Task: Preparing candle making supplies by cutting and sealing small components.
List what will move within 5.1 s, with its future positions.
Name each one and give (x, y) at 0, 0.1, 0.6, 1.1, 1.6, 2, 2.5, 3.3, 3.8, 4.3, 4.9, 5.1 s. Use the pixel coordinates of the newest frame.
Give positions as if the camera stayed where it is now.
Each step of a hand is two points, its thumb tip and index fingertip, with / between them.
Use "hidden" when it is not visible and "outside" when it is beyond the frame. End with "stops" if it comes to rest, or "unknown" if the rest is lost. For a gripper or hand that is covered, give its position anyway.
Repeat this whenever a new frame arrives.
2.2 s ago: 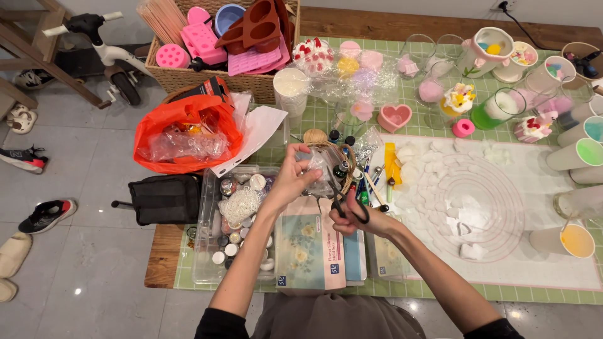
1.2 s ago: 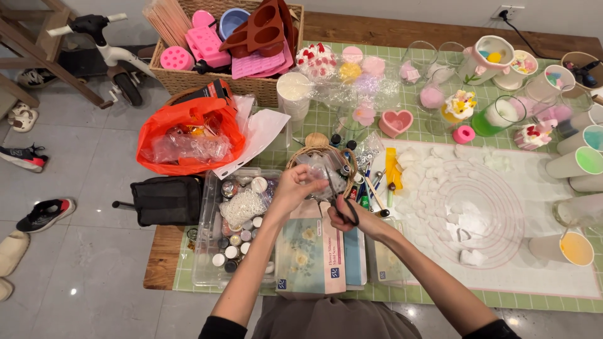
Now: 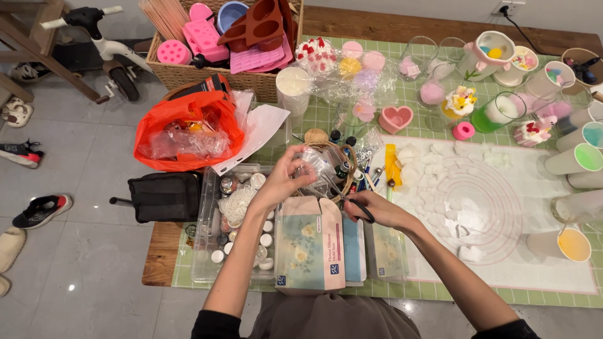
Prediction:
black-handled scissors: (347, 201) (346, 201) (345, 197) (344, 198) (360, 174) (324, 189) (337, 180) (344, 179) (340, 179) (348, 162) stops
small clear plastic bag: (314, 169) (317, 169) (325, 175) (324, 177) (306, 196) (314, 180) (315, 178) (319, 175) (317, 175) (321, 174) (326, 172) (328, 169)
left hand: (315, 180)/(310, 151) (320, 184)/(316, 156) (320, 186)/(323, 159) (324, 192)/(327, 164) (294, 179)/(298, 148) (304, 172)/(307, 158) (312, 216)/(301, 177) (298, 167)/(294, 161) (300, 168)/(295, 168) (299, 148)/(288, 145) (306, 170)/(311, 170) (315, 166)/(317, 165)
right hand: (345, 205)/(357, 221) (343, 204)/(357, 219) (342, 203)/(352, 214) (341, 207)/(347, 216) (362, 168)/(346, 187) (309, 189)/(318, 186) (324, 180)/(319, 179) (336, 173)/(329, 169) (330, 184)/(330, 172) (333, 169)/(341, 167) (335, 159)/(339, 157) (332, 169)/(335, 162)

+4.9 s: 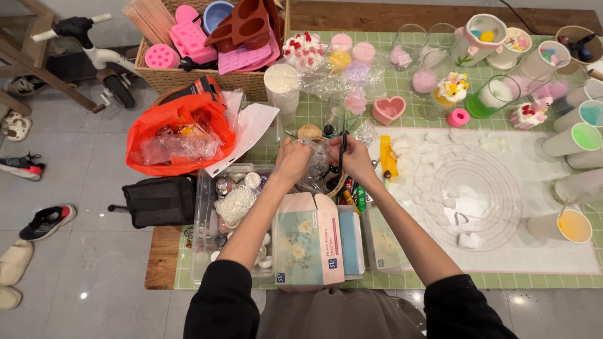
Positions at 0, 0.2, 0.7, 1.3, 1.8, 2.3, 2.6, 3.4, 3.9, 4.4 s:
black-handled scissors: (343, 147) (342, 148) (338, 154) (347, 158) (373, 155) (384, 166) (384, 171) (365, 173) (355, 175) (352, 173)
small clear plastic bag: (318, 158) (320, 156) (315, 158) (312, 161) (301, 159) stops
small LED light: hidden hidden hidden (296, 156) (331, 167) (341, 165) (342, 163) (345, 163) (331, 162) (336, 165)
left hand: (301, 159)/(307, 159) (310, 155)/(312, 153) (299, 161)/(305, 159) (299, 161)/(299, 150) (324, 172)/(328, 163) (343, 170)/(344, 155) (343, 165)/(343, 161) (346, 166)/(350, 159) (330, 163)/(336, 157) (339, 171)/(340, 160)
right hand: (329, 146)/(333, 145) (327, 157)/(330, 150) (323, 164)/(327, 150) (332, 162)/(331, 155) (340, 163)/(326, 158) (361, 168)/(351, 162) (358, 173)/(349, 157) (353, 169)/(347, 165) (340, 169)/(335, 168) (339, 172)/(329, 168)

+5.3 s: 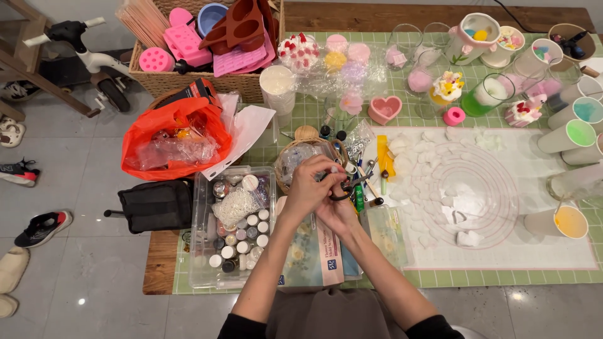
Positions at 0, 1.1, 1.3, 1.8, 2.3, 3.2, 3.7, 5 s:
black-handled scissors: (352, 183) (326, 174) (321, 172) hidden hidden (338, 180) stops
small LED light: (334, 170) hidden hidden (356, 203) (390, 180) (455, 119) (444, 121) (451, 118)
left hand: (341, 176)/(341, 170) (181, 124)/(158, 129) (214, 135)/(207, 136) (354, 213)/(360, 197) (406, 184)/(415, 175) (457, 121)/(456, 116) (446, 120)/(442, 117) (453, 116)/(451, 111)
right hand: (339, 180)/(328, 173) (327, 181)/(331, 177) (316, 180)/(325, 174) (314, 190)/(317, 183) (381, 197)/(380, 193) (543, 185)/(531, 182) (560, 148)/(548, 147) (538, 160)/(528, 158)

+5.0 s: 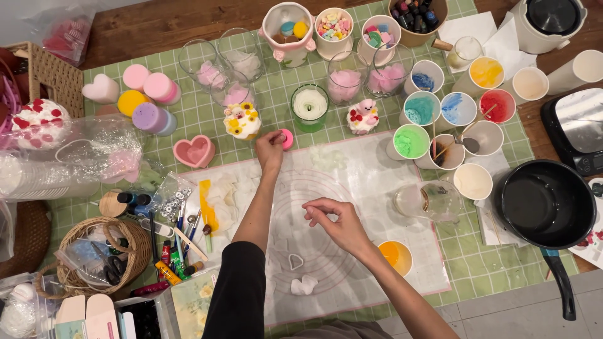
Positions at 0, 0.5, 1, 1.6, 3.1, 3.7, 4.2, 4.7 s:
small LED light: (281, 138) (287, 181) (283, 240) (256, 267) (45, 317) (69, 300) hidden hidden
left hand: (282, 135)/(280, 130) (275, 187)/(283, 173) (274, 259)/(270, 235) (244, 281)/(241, 262) outside outside outside outside
right hand: (311, 212)/(305, 208) (308, 204)/(305, 180) (291, 243)/(284, 225) (264, 275)/(257, 255) (40, 314)/(40, 307) (65, 293)/(65, 290) outside outside

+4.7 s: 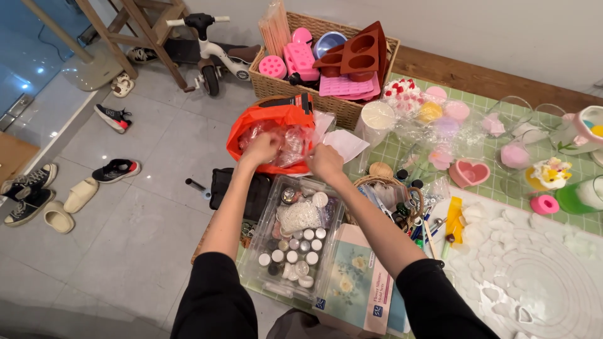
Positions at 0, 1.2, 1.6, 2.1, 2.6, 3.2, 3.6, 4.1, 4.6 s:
small LED light: hidden hidden hidden hidden hidden hidden hidden (338, 166) (351, 183)
left hand: (278, 147)/(282, 143) (263, 155)/(273, 147) (270, 155)/(270, 150) (270, 159)/(272, 142) (267, 141)/(270, 136) (261, 134)/(263, 131) (265, 156)/(266, 151) (271, 157)/(274, 153) (259, 143)/(258, 137)
right hand: (306, 158)/(308, 156) (313, 164)/(312, 161) (318, 170)/(317, 165) (321, 171)/(326, 169) (321, 163)/(320, 161) (320, 154)/(325, 151) (323, 155)/(319, 155) (343, 148)/(324, 156) (351, 178)/(339, 169)

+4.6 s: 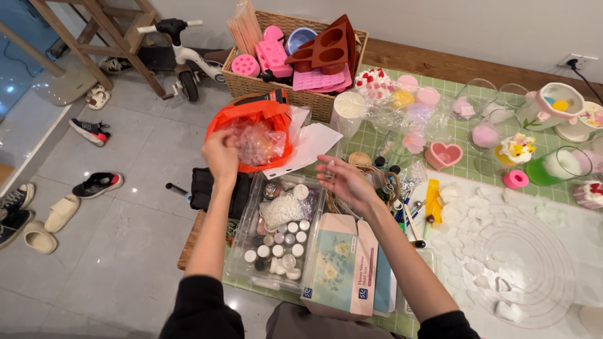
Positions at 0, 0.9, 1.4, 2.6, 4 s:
small LED light: (331, 170) (403, 201) hidden hidden (433, 213)
left hand: (236, 139)/(234, 132) (401, 205)/(398, 197) (401, 206)/(400, 198) (392, 208)/(395, 194) (403, 209)/(415, 197)
right hand: (330, 165)/(319, 157) (399, 209)/(405, 191) (399, 204)/(395, 191) (409, 201)/(395, 221) (413, 205)/(411, 195)

